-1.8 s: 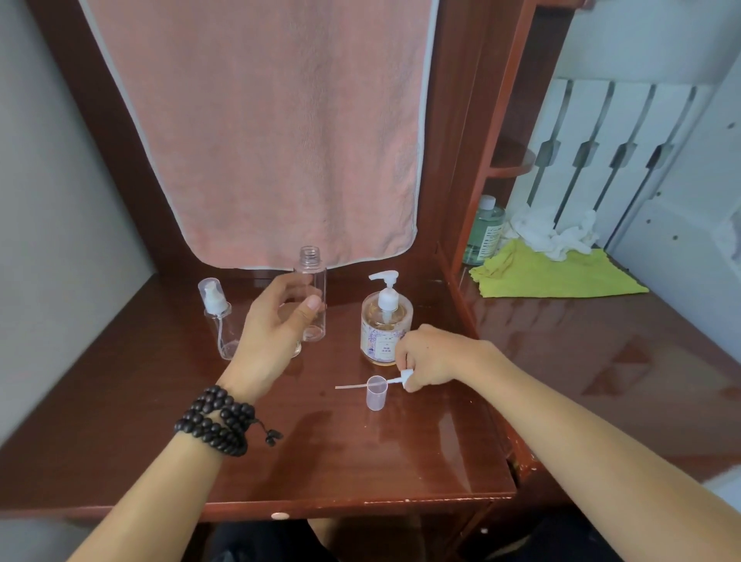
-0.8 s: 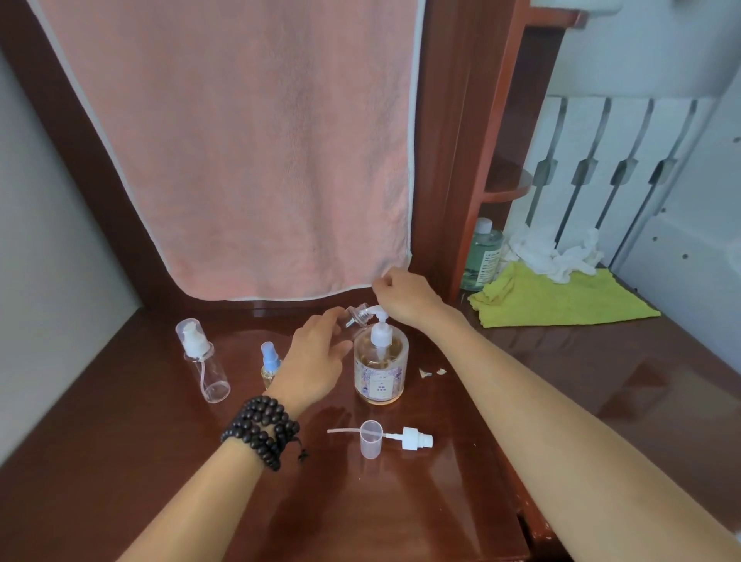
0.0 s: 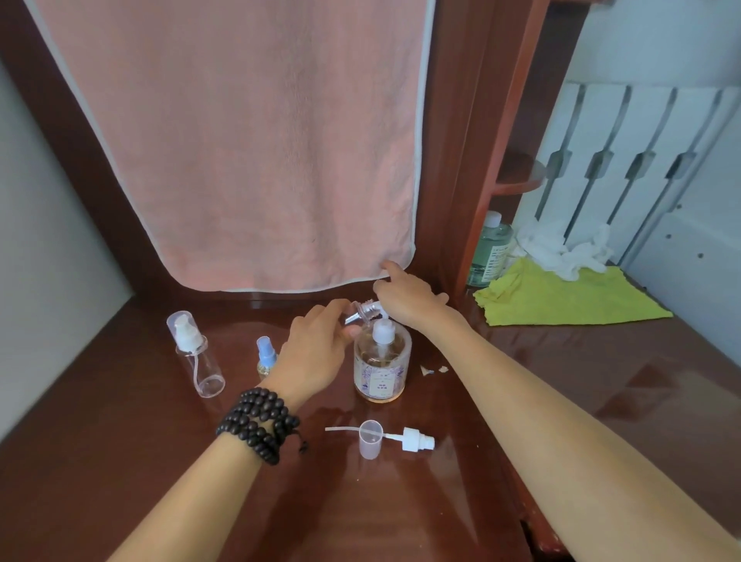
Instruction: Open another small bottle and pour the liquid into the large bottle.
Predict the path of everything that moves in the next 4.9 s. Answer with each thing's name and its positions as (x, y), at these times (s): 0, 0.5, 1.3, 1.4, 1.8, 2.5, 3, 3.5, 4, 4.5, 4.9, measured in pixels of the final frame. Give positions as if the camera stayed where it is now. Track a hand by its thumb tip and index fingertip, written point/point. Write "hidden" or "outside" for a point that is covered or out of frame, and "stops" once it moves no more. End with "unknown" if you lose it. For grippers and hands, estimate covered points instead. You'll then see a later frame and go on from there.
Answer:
right hand: (386, 286)/(378, 261) (390, 292)/(385, 257) (393, 298)/(382, 285) (389, 293)/(382, 271) (392, 293)/(383, 272) (393, 294)/(384, 266) (397, 294)/(381, 270) (393, 296)/(380, 271) (398, 298)/(388, 275) (399, 298)/(384, 277) (393, 293)/(389, 271)

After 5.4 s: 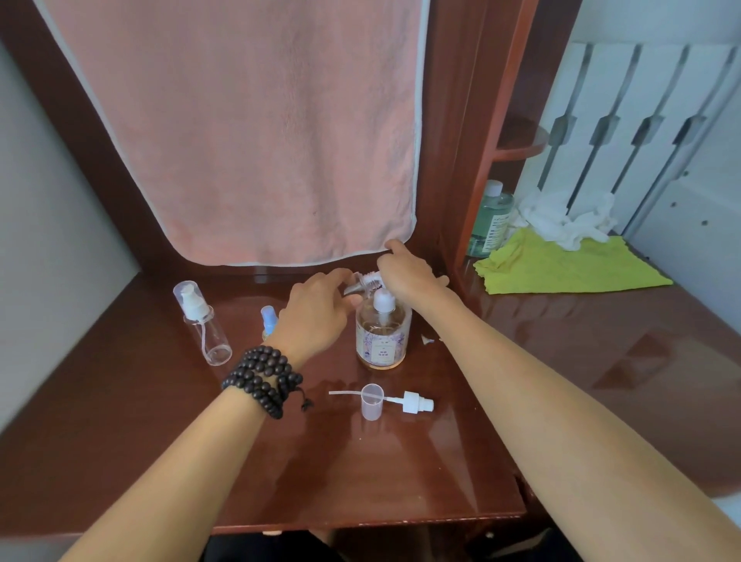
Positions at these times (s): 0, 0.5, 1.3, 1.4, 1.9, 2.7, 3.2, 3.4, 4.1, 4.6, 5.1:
right hand: (393, 264)/(387, 243) (392, 264)/(383, 260) (390, 273)/(381, 277) (387, 262)/(379, 263) (392, 259)/(381, 259) (394, 266)/(385, 249) (387, 267)/(381, 249) (389, 252)/(387, 241) (389, 256)/(388, 247) stops

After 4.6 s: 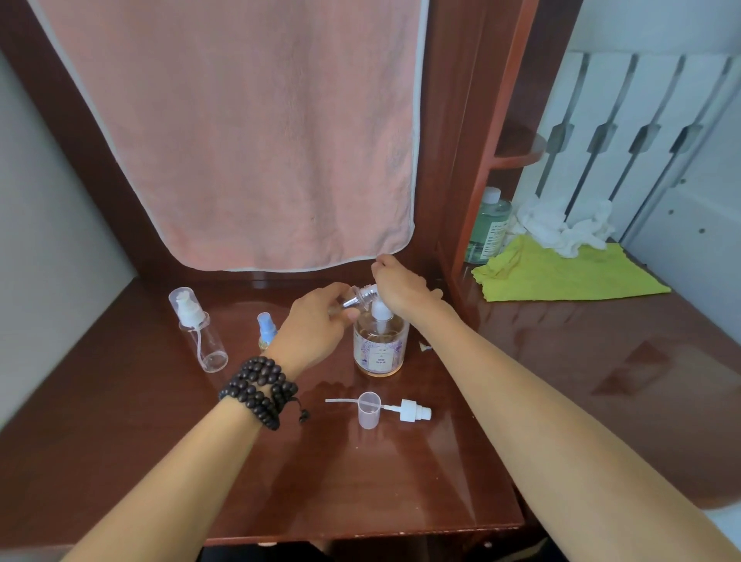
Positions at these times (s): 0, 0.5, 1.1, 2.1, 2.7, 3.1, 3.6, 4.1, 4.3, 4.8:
right hand: (385, 262)/(379, 260) (389, 262)/(382, 258) (388, 266)/(391, 248) (390, 266)/(389, 251) (389, 264)/(382, 263) (392, 264)/(381, 261) (389, 267)/(385, 254) (396, 273)/(382, 271) (394, 268)/(386, 272) (388, 275)/(378, 275)

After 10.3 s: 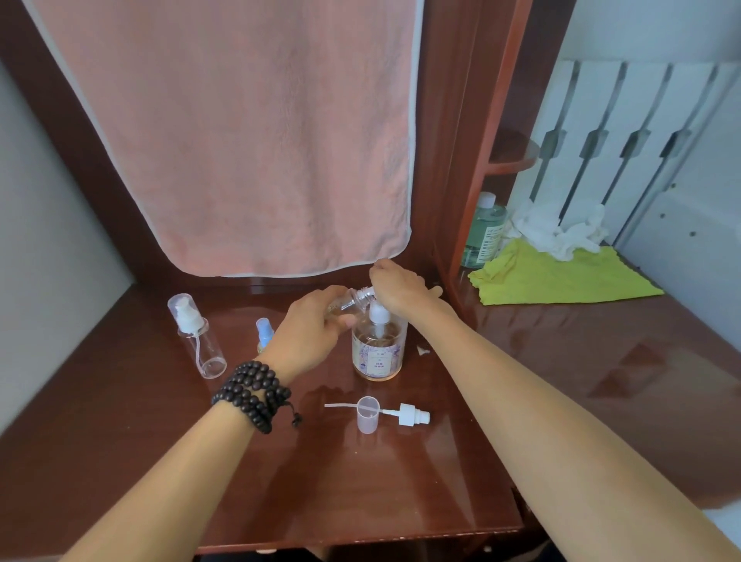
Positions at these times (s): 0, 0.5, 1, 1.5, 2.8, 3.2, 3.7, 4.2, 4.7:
right hand: (388, 274)/(379, 273) (386, 272)/(378, 275) (384, 272)/(378, 274) (389, 267)/(384, 272) (388, 268)/(380, 273) (384, 256)/(379, 263) (386, 271)/(379, 272) (389, 277)/(378, 287) (391, 276)/(381, 284)

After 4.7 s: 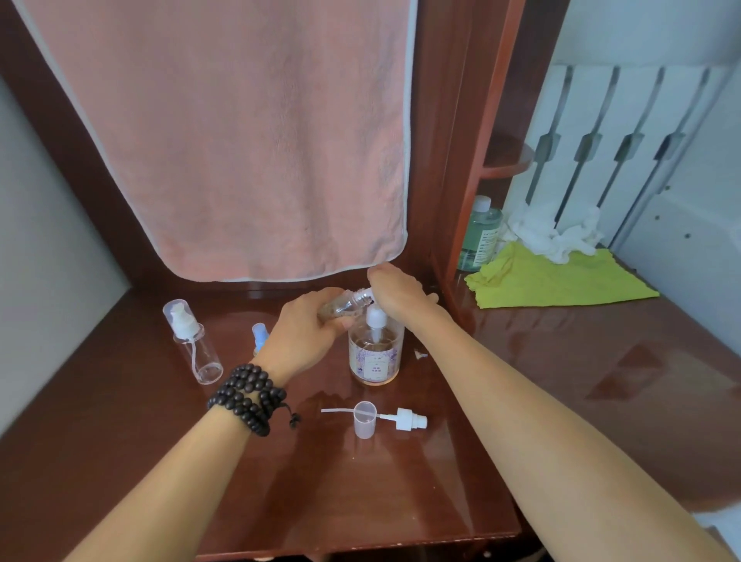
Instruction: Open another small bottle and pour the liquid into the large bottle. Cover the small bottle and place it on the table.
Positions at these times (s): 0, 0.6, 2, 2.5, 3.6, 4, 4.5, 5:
small clear plastic bottle body: (333, 309) (333, 310) (335, 311) (333, 320) (335, 313) (325, 324) (312, 356) (308, 360)
white spray nozzle with dip tube: (396, 418) (396, 418) (396, 418) (396, 418) (396, 418) (396, 418) (395, 419) (403, 351)
left hand: (349, 316)/(353, 294) (349, 316)/(353, 294) (352, 319)/(356, 297) (352, 325)/(356, 305) (351, 320)/(351, 307) (342, 313)/(336, 296) (328, 350)/(318, 323) (329, 355)/(317, 331)
right hand: (387, 280)/(377, 288) (383, 270)/(375, 284) (375, 262)/(373, 284) (378, 269)/(383, 289) (383, 253)/(381, 284) (387, 242)/(385, 262) (399, 411)/(391, 386) (415, 370)/(407, 341)

